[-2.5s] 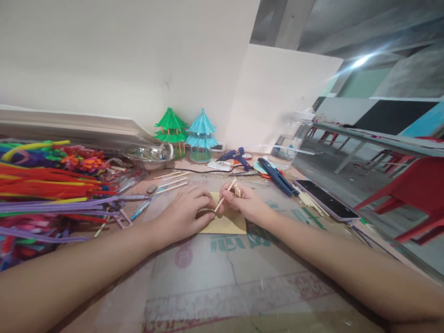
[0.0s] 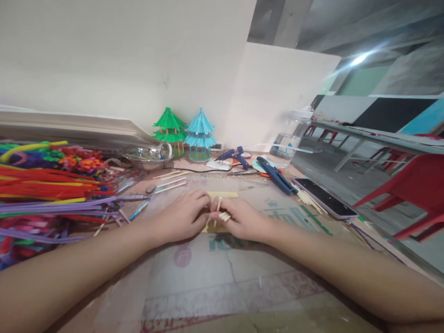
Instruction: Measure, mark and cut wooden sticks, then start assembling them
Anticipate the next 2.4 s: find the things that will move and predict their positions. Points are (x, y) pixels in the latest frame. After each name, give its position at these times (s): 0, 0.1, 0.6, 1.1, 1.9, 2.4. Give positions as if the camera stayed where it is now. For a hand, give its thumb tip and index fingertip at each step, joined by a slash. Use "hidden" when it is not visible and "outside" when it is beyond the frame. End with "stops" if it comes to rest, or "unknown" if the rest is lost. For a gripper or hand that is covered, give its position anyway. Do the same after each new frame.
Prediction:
single wooden stick: (218, 209) (220, 206) (222, 208) (221, 209) (223, 203) (225, 202)
bunch of short wooden sticks: (225, 216) (226, 213) (228, 214) (228, 216) (229, 213) (231, 210)
right hand: (212, 216)/(216, 220) (213, 213)/(216, 218) (214, 213)/(220, 219) (214, 214)/(218, 222) (216, 212)/(219, 220) (216, 207)/(219, 215)

